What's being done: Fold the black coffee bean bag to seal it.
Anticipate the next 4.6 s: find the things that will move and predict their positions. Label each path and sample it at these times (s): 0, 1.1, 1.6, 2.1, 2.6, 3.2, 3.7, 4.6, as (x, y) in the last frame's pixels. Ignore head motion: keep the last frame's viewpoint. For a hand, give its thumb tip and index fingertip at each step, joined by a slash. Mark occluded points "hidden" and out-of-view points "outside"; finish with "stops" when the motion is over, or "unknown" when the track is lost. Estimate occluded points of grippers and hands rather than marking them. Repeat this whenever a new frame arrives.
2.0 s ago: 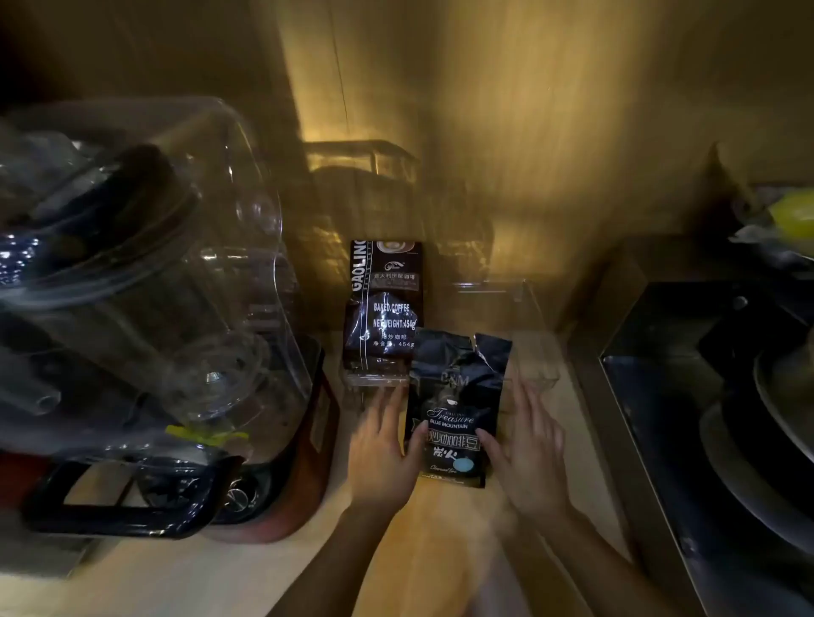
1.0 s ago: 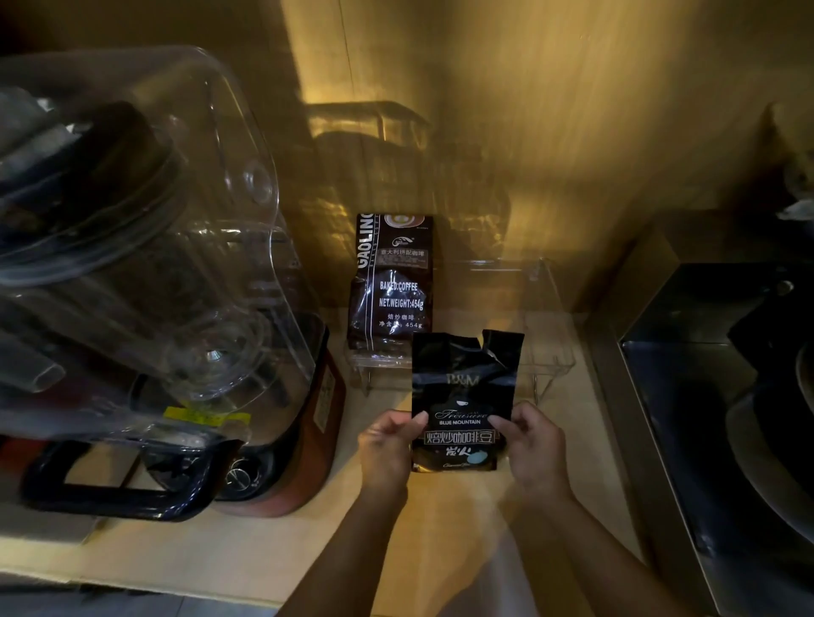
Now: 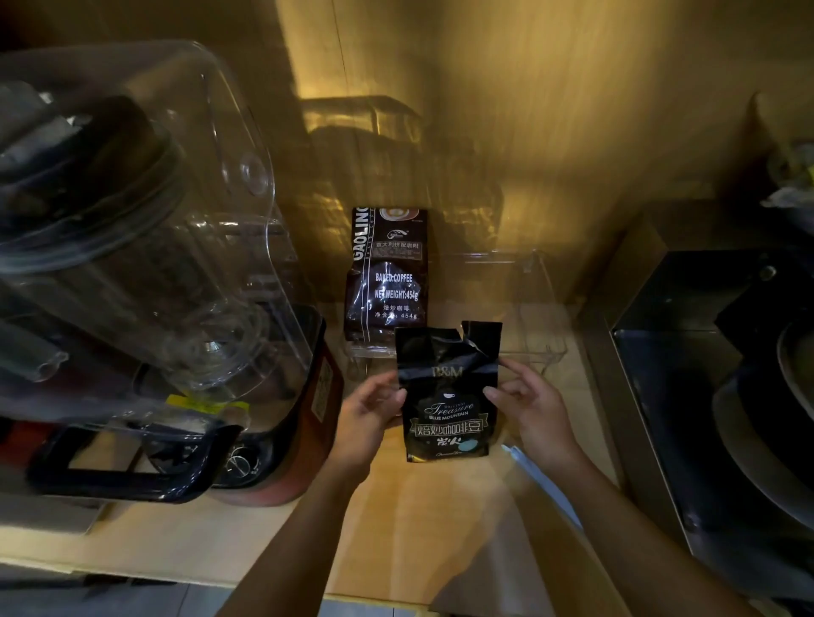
black coffee bean bag: (448, 391) (448, 407) (443, 410) (454, 410) (457, 416) (450, 399) stops
left hand: (403, 394)/(404, 373) (437, 391)/(433, 380) (417, 399)/(419, 404) (473, 359)/(470, 334) (472, 357)/(474, 361) (441, 410)/(428, 372) (430, 395)/(438, 393) (416, 392)/(419, 377)
right hand: (485, 390)/(490, 361) (451, 357)/(455, 358) (461, 357)/(463, 350) (487, 365)/(493, 364) (477, 391)/(495, 401) (475, 401)/(479, 393) (467, 395)/(467, 388) (481, 392)/(477, 374)

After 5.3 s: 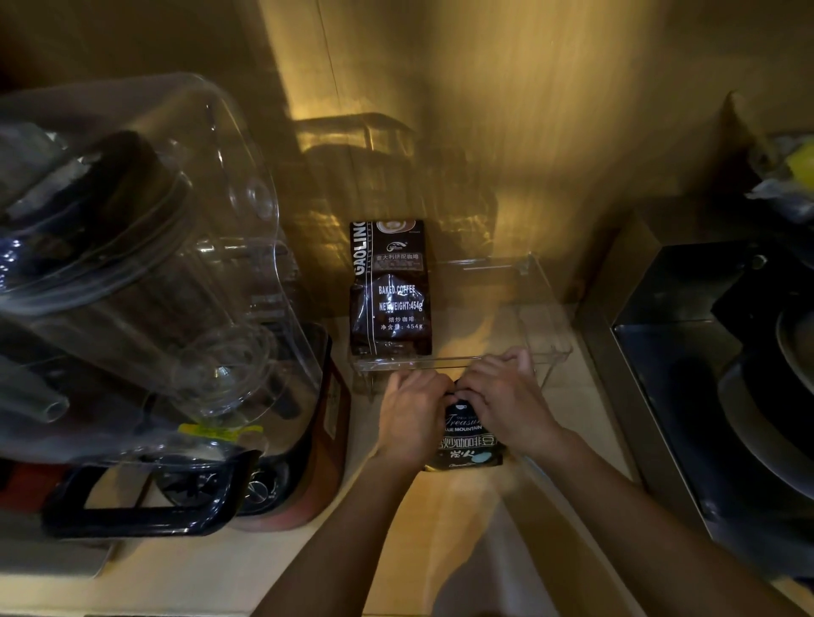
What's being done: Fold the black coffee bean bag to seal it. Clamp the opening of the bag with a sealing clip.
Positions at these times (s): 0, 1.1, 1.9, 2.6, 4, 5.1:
light blue sealing clip: (564, 486) (564, 486) (564, 486) (564, 486) (564, 486) (533, 440)
left hand: (450, 387)/(450, 389) (437, 403)/(433, 403) (429, 403)/(422, 394) (460, 390)/(444, 399) (425, 395)/(422, 398) (446, 399)/(471, 400)
right hand: (462, 390)/(462, 394) (485, 396)/(484, 392) (495, 397)/(502, 394) (488, 388)/(502, 397) (505, 387)/(496, 387) (533, 451)/(541, 453)

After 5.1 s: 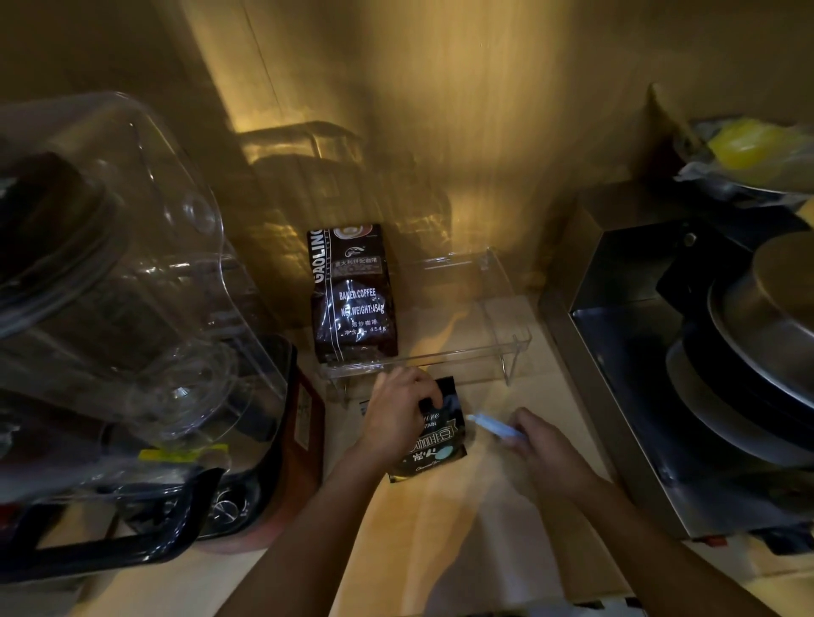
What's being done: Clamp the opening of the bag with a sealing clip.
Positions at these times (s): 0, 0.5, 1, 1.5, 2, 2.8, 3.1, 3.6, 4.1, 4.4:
black coffee bean bag: (432, 433) (432, 434) (432, 434) (432, 438) (435, 439) (441, 440) (450, 440) (452, 433) stops
light blue sealing clip: (501, 429) (483, 415) (465, 405) (461, 408) (472, 417) (476, 400) (464, 400) (474, 394) (443, 394) (442, 397)
left hand: (414, 398)/(438, 396) (451, 400)/(449, 385) (424, 377)/(433, 384) (425, 381)/(434, 397) (428, 383)/(436, 394) (431, 395)/(436, 397) (417, 411)/(437, 402) (418, 402)/(435, 398) (420, 393)/(430, 395) (423, 393)/(429, 393)
right hand: (504, 440)/(511, 441) (483, 422)/(482, 420) (475, 416)/(469, 395) (472, 417)/(471, 405) (482, 441)/(489, 435) (492, 408)/(481, 383) (471, 411)/(468, 388) (489, 401)/(493, 390) (448, 400)/(452, 391) (466, 402)/(464, 389)

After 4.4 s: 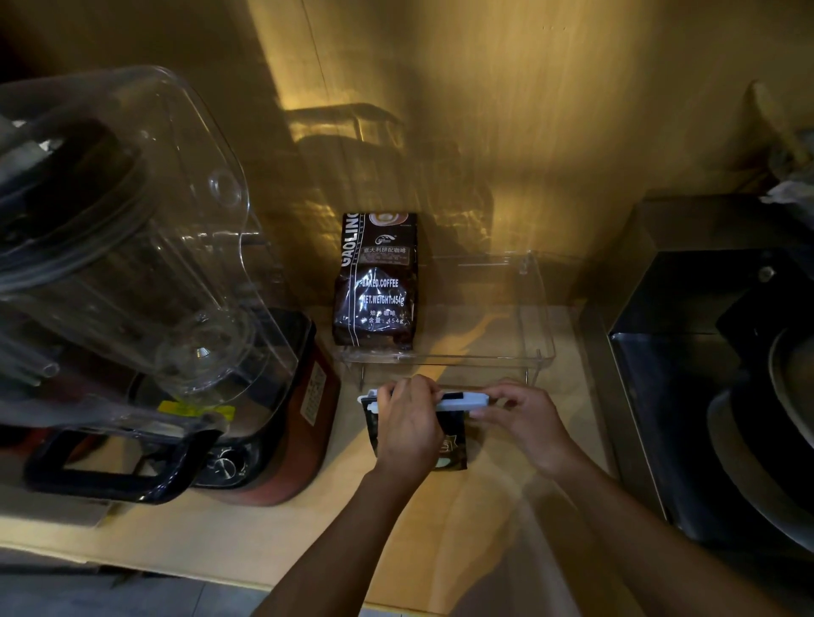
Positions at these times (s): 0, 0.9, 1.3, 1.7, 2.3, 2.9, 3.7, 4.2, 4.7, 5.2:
black coffee bean bag: (450, 439) (451, 444) (437, 440) (433, 440) (434, 440) (430, 438) (443, 438) stops
light blue sealing clip: (443, 402) (443, 409) (432, 408) (426, 408) (428, 411) (425, 407) (433, 413) (430, 408) (427, 406) (435, 403)
left hand: (428, 393)/(434, 394) (436, 402)/(434, 409) (424, 398)/(422, 403) (432, 411)/(428, 385) (426, 408)/(425, 394) (420, 407)/(415, 395) (429, 413)/(421, 400) (419, 415)/(416, 400) (418, 411)/(411, 404) (413, 412)/(408, 404)
right hand: (471, 411)/(471, 396) (444, 423)/(443, 398) (442, 418)/(446, 398) (446, 418)/(448, 398) (430, 415)/(435, 403) (440, 408)/(443, 393) (444, 413)/(445, 395) (442, 407)/(446, 390) (443, 411)/(452, 403) (447, 405)/(449, 386)

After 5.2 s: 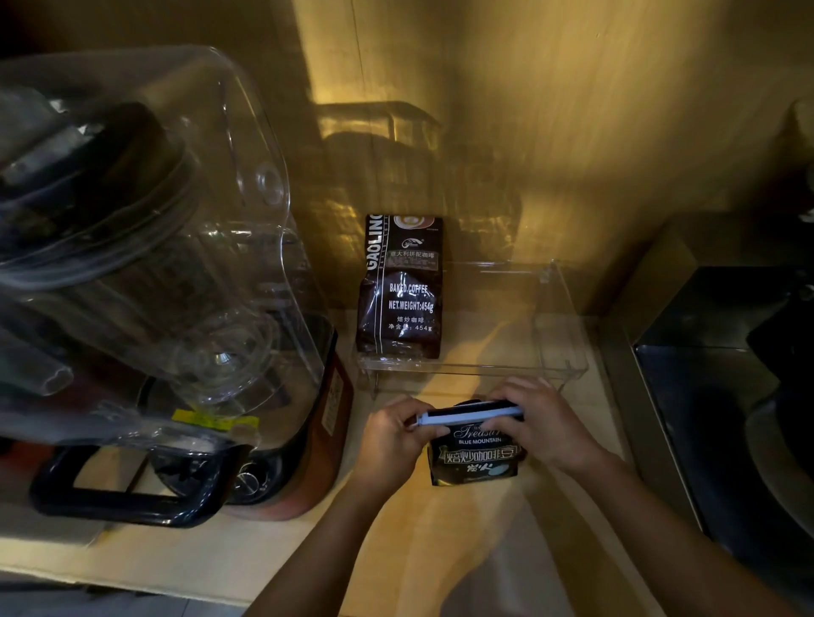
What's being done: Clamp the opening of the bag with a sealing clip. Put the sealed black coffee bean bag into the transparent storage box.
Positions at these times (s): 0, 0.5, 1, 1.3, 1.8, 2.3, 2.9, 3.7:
black coffee bean bag: (472, 447) (477, 446) (477, 436) (478, 434) (492, 408) (525, 286) (512, 289) (509, 237)
light blue sealing clip: (467, 415) (474, 415) (475, 404) (473, 401) (486, 377) (526, 237) (512, 241) (508, 200)
left hand: (445, 424)/(439, 416) (448, 425)/(439, 414) (454, 436)/(430, 413) (458, 440)/(449, 433) (450, 404)/(457, 414) (479, 278)/(473, 292) (483, 284)/(480, 284) (493, 243)/(468, 233)
right hand: (480, 417)/(480, 398) (486, 426)/(488, 404) (491, 453)/(525, 406) (491, 446)/(515, 433) (523, 409)/(543, 420) (564, 288)/(594, 300) (519, 336)/(552, 307) (516, 283)/(541, 259)

